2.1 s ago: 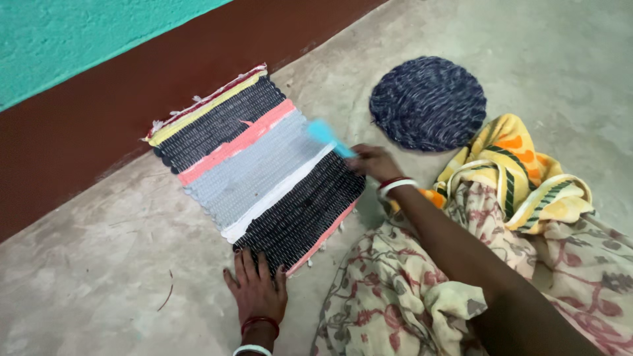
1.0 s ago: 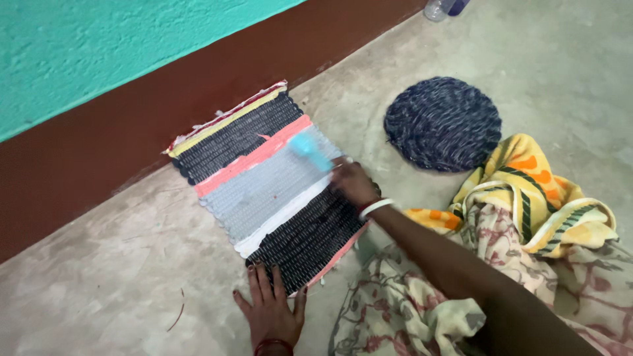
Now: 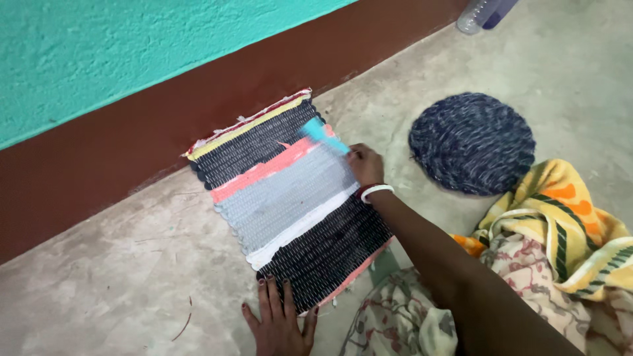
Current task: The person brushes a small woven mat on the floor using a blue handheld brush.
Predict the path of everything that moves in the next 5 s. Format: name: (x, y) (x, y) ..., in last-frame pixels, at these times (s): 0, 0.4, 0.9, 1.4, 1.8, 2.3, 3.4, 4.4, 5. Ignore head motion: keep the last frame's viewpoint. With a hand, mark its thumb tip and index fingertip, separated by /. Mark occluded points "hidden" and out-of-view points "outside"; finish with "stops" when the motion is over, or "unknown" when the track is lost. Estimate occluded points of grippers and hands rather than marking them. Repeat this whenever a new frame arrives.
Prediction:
blue handheld brush: (328, 140) (238, 182) (240, 205) (303, 212) (376, 170) (376, 201) (356, 212) (339, 189) (320, 182)
left hand: (311, 308)/(283, 280) (312, 309)/(283, 284) (313, 308)/(284, 283) (311, 305)/(282, 279) (308, 304)/(278, 275) (307, 298)/(278, 273) (293, 293)/(271, 272) (294, 294)/(271, 271) (295, 301)/(265, 279)
right hand: (347, 154)/(344, 151) (272, 180)/(267, 176) (277, 205)/(273, 198) (331, 223)/(326, 218) (381, 195)/(383, 190) (403, 209)/(403, 202) (379, 217)/(376, 210) (363, 208)/(359, 198) (332, 207)/(330, 204)

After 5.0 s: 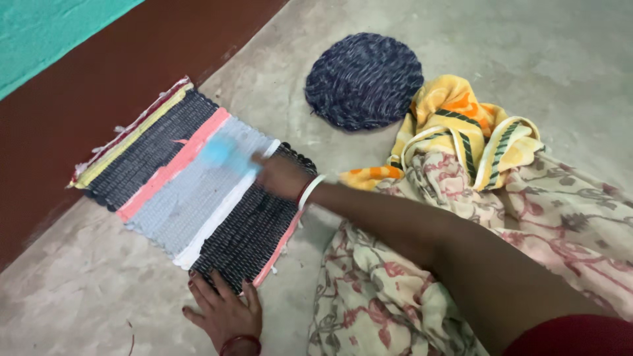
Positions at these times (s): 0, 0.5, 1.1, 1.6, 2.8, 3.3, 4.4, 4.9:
blue handheld brush: (235, 161) (257, 148) (242, 186) (261, 175) (259, 158) (273, 142) (242, 171) (198, 234)
right hand: (256, 182)/(252, 179) (273, 165)/(266, 155) (268, 199)/(263, 191) (294, 186)/(284, 179) (286, 176)/(277, 162) (294, 156)/(293, 148) (273, 172)/(268, 167) (238, 216)/(224, 212)

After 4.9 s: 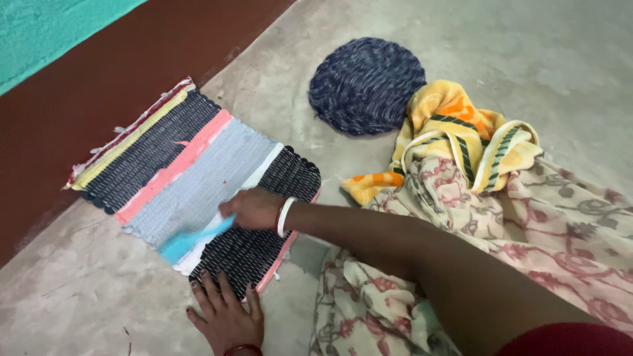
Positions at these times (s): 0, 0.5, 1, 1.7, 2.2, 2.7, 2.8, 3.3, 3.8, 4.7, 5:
blue handheld brush: (199, 237) (194, 217) (241, 125) (206, 128) (171, 142) (130, 228) (134, 209) (186, 175) (253, 145) (282, 185) (274, 224)
left hand: (251, 287)/(219, 274) (254, 287)/(222, 275) (256, 296)/(228, 280) (259, 295)/(231, 282) (259, 291)/(229, 280) (260, 288)/(229, 277) (260, 289)/(229, 277) (257, 290)/(224, 276) (252, 291)/(222, 278) (256, 284)/(224, 270) (256, 282)/(224, 268)
right hand: (239, 219)/(225, 215) (236, 215)/(229, 209) (252, 152)/(252, 141) (216, 161)/(217, 144) (210, 138)/(204, 136) (173, 216)/(166, 208) (180, 203)/(172, 195) (229, 188)/(215, 174) (286, 156)/(281, 153) (316, 178)/(309, 170) (311, 205)/(301, 202)

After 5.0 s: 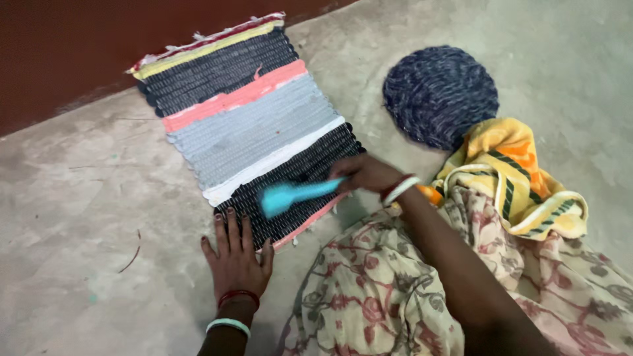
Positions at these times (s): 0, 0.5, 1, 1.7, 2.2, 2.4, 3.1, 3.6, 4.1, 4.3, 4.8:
blue handheld brush: (303, 193) (328, 159) (330, 138) (252, 200) (246, 182) (275, 148) (322, 100) (316, 111) (289, 117) (309, 114) (320, 104)
left hand: (269, 240)/(242, 215) (268, 241)/(242, 218) (268, 243)/(244, 219) (265, 246)/(240, 224) (269, 247)/(245, 223) (269, 247)/(244, 223) (267, 247)/(244, 223) (270, 245)/(245, 220) (266, 251)/(242, 229) (271, 250)/(247, 226) (271, 248)/(247, 225)
right hand: (346, 189)/(337, 184) (369, 173)/(362, 164) (362, 168)/(358, 157) (297, 201)/(291, 197) (290, 191)/(283, 184) (310, 163)/(308, 155) (339, 130)/(338, 123) (333, 137)/(333, 129) (313, 141)/(312, 126) (320, 143)/(320, 131) (312, 132)/(320, 128)

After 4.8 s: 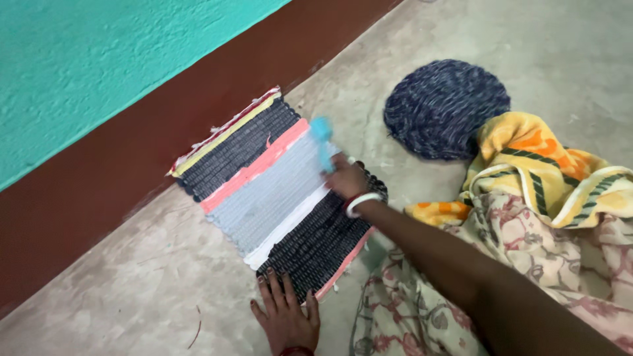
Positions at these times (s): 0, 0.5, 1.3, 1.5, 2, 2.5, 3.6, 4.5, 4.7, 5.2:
blue handheld brush: (323, 146) (311, 138) (220, 188) (284, 131) (294, 124) (287, 150) (331, 205) (335, 219) (368, 207) (332, 220)
right hand: (323, 173)/(330, 167) (320, 163)/(318, 158) (254, 193)/(251, 188) (296, 154)/(295, 150) (309, 149)/(305, 138) (316, 166)/(313, 157) (366, 201)/(359, 192) (384, 207)/(376, 200) (406, 201)/(400, 195) (375, 204)/(368, 196)

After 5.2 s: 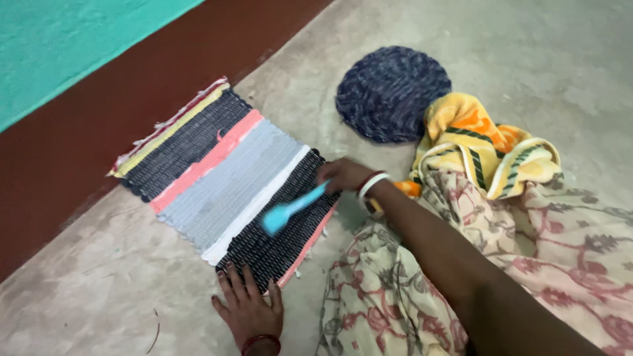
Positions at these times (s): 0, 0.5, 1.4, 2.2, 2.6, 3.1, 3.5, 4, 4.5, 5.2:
blue handheld brush: (295, 207) (264, 209) (259, 190) (271, 169) (237, 238) (234, 228) (293, 135) (272, 169) (243, 208) (270, 122)
right hand: (335, 187)/(328, 181) (306, 193)/(301, 188) (299, 191)/(292, 187) (306, 173)/(299, 169) (280, 218)/(272, 216) (281, 213)/(271, 204) (312, 159)/(314, 154) (302, 170)/(304, 167) (283, 203)/(282, 199) (290, 141)/(287, 138)

